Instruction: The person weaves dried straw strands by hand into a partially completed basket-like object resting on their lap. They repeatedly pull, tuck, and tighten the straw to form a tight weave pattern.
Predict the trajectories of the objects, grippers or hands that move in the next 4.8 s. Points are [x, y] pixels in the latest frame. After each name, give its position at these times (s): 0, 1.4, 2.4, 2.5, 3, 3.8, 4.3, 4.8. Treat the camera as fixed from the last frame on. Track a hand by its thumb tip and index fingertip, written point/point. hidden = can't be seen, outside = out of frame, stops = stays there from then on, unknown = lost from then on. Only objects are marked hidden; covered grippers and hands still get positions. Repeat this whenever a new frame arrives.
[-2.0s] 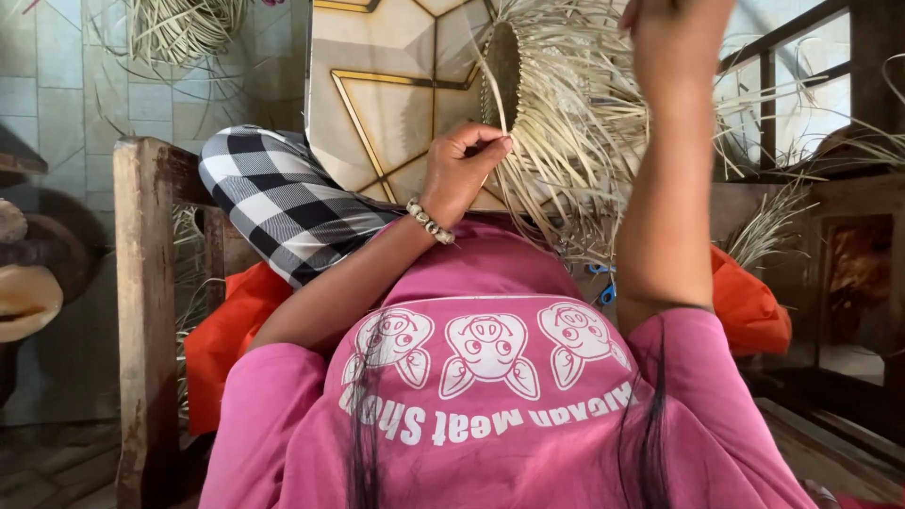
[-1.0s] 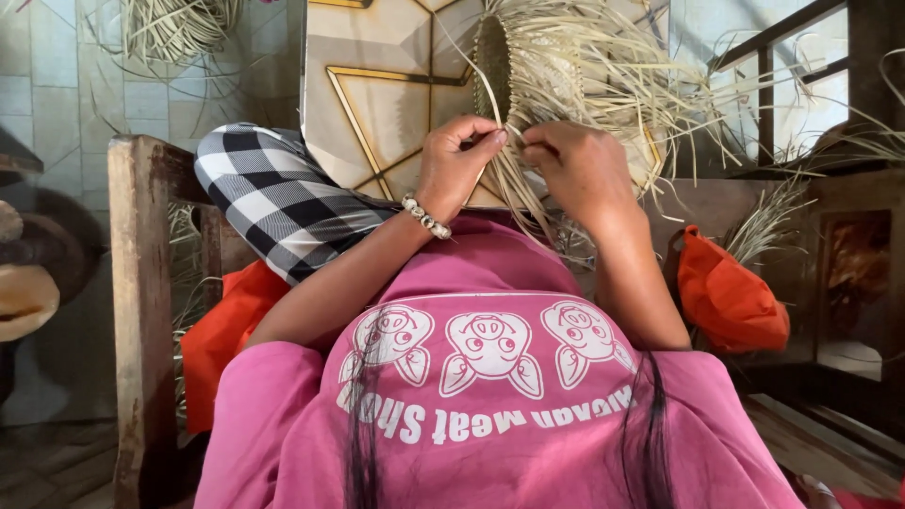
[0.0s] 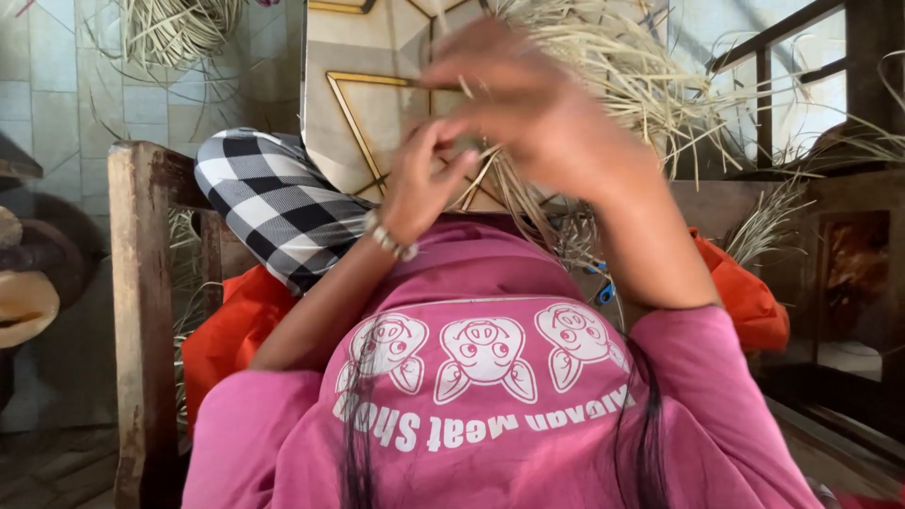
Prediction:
partly woven straw basket: [544, 78] [553, 80] [548, 89] [547, 89] [547, 91] [561, 103] [558, 100] [524, 79]
left hand: [474, 154]/[462, 128] [500, 142]/[491, 147] [500, 153]/[496, 157] [500, 152]/[498, 157] [499, 152]/[495, 162] [499, 162]/[493, 176] [502, 155]/[506, 153] [492, 144]/[494, 139]
right hand: [446, 133]/[442, 123] [513, 128]/[501, 122] [496, 135]/[496, 130] [493, 133]/[496, 127] [488, 121]/[493, 130] [491, 123]/[501, 126] [514, 193]/[514, 203] [505, 194]/[509, 199]

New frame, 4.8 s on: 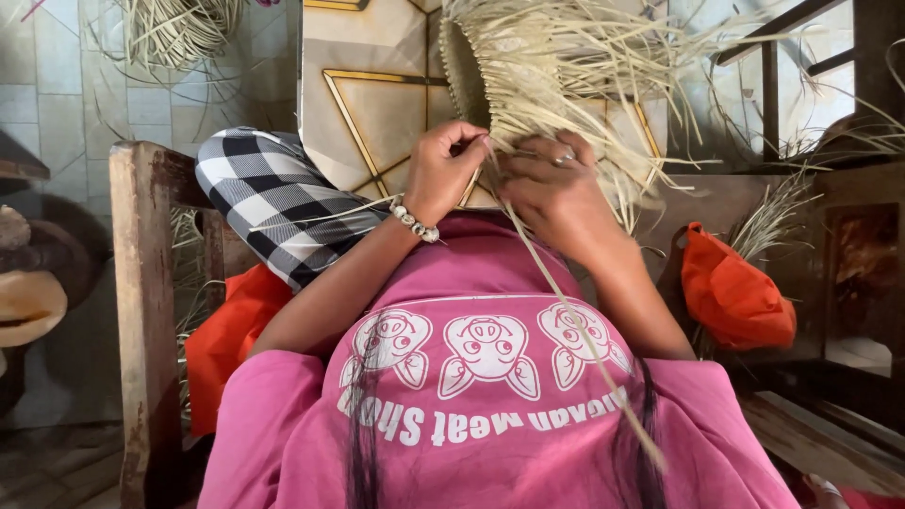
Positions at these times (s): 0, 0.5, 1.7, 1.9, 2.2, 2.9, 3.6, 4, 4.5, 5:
left hand: [488, 141]/[489, 135] [492, 144]/[496, 139] [492, 140]/[492, 150] [498, 142]/[495, 142] [500, 141]/[497, 141] [500, 142]/[495, 137] [499, 142]/[493, 139] [489, 140]/[490, 143] [501, 144]/[497, 143] [456, 186]/[445, 166]
right hand: [499, 191]/[504, 195] [509, 157]/[512, 146] [516, 148]/[482, 182] [504, 208]/[499, 217] [526, 156]/[517, 152] [520, 160]/[511, 148] [519, 127]/[519, 127] [485, 134]/[483, 120] [401, 319]/[377, 318] [500, 109]/[486, 108]

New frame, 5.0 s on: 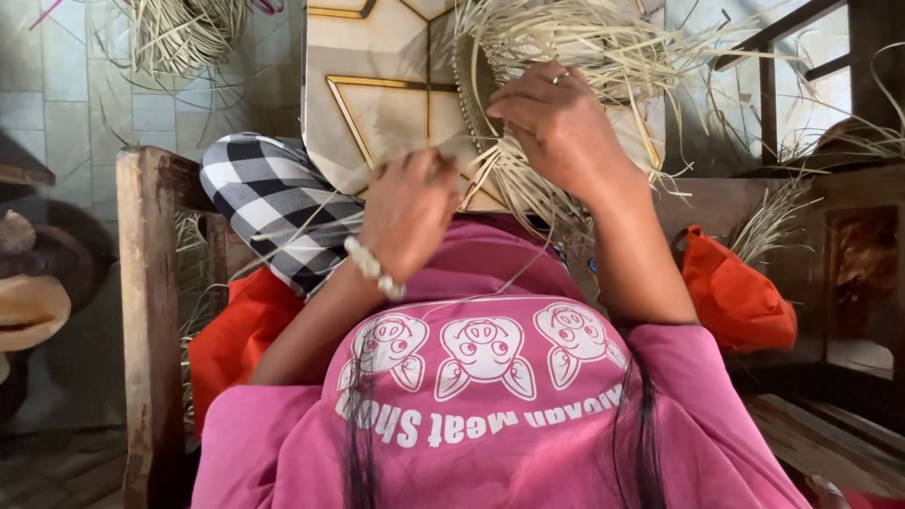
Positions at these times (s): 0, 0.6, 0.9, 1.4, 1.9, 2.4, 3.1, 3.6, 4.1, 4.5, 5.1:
left hand: [460, 188]/[448, 169] [466, 140]/[474, 131] [454, 155]/[454, 155] [477, 163]/[482, 157] [509, 134]/[484, 141] [508, 143]/[501, 137] [494, 144]/[496, 139] [491, 141]/[484, 148] [489, 145]/[482, 156] [487, 147]/[487, 147] [497, 145]/[496, 143]
right hand: [503, 112]/[489, 111] [522, 113]/[514, 106] [492, 191]/[479, 170] [492, 162]/[488, 174] [533, 168]/[529, 170] [664, 136]/[658, 121] [512, 136]/[511, 129] [501, 139]/[496, 136] [503, 131]/[490, 132] [487, 127]/[483, 117] [503, 156]/[509, 159]

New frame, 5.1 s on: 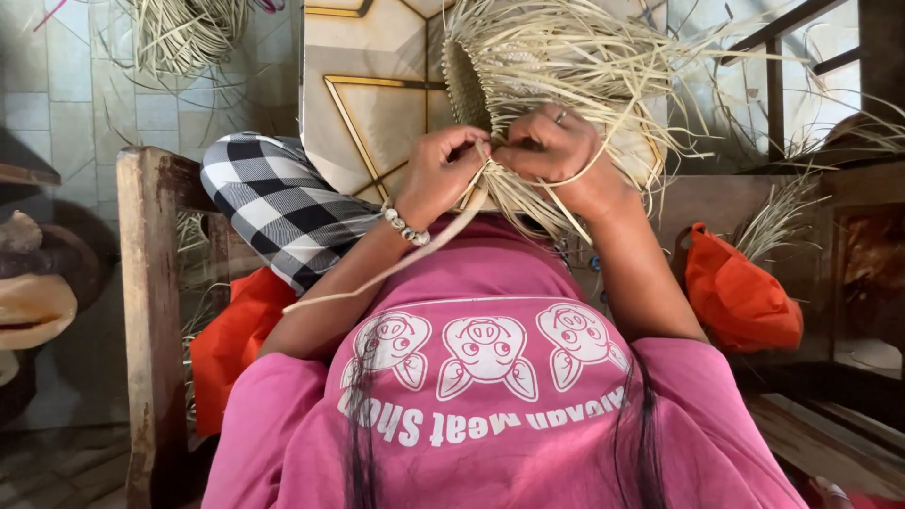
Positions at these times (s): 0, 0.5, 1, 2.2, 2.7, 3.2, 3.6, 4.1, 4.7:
left hand: [494, 145]/[494, 142] [492, 145]/[488, 145] [484, 150]/[485, 146] [490, 141]/[484, 142] [489, 144]/[483, 146] [490, 147]/[486, 144] [492, 147]/[489, 147] [473, 147]/[459, 124] [480, 175]/[476, 173]
right hand: [499, 156]/[507, 158] [486, 140]/[494, 130] [492, 166]/[499, 177] [514, 162]/[504, 139] [518, 171]/[502, 149] [518, 130]/[516, 124] [496, 157]/[488, 144] [474, 239]/[473, 238] [502, 147]/[497, 126]

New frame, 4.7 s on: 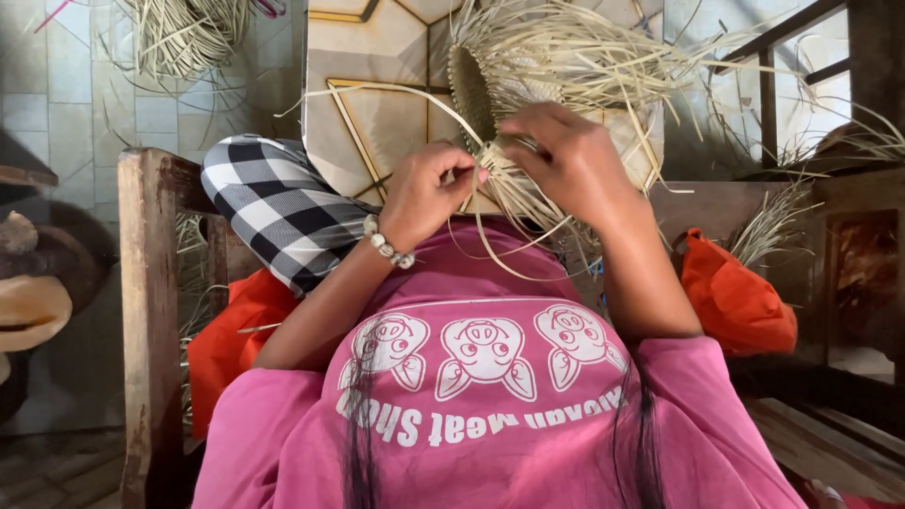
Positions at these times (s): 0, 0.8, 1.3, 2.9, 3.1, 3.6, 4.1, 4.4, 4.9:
partly woven straw basket: [523, 88] [555, 74] [563, 75] [546, 85] [546, 85] [543, 89] stops
left hand: [482, 177]/[478, 175] [378, 125]/[372, 108] [515, 106]/[506, 103] [503, 136]/[499, 142] [503, 135]/[496, 143] [496, 144]/[496, 150] [494, 142]/[489, 150] [495, 145]/[492, 150] [492, 141]/[492, 143]
right hand: [504, 150]/[499, 129] [505, 87]/[504, 91] [506, 87]/[509, 90] [484, 27]/[489, 23] [497, 95]/[480, 92] [517, 122]/[486, 119] [495, 125]/[473, 99] [491, 118]/[484, 115] [482, 126]/[473, 123]

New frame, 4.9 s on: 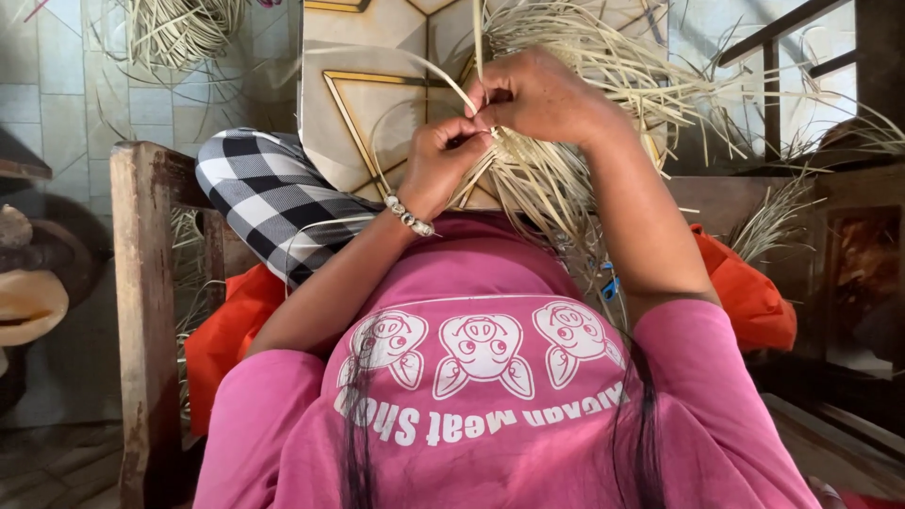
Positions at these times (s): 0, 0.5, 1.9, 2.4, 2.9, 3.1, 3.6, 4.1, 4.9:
right hand: [480, 123]/[471, 120] [480, 110]/[477, 117] [516, 138]/[505, 121] [503, 141]/[510, 120] [488, 133]/[490, 126] [491, 132]/[487, 127] [506, 124]/[496, 127] [522, 128]/[497, 129] [527, 114]/[500, 131]

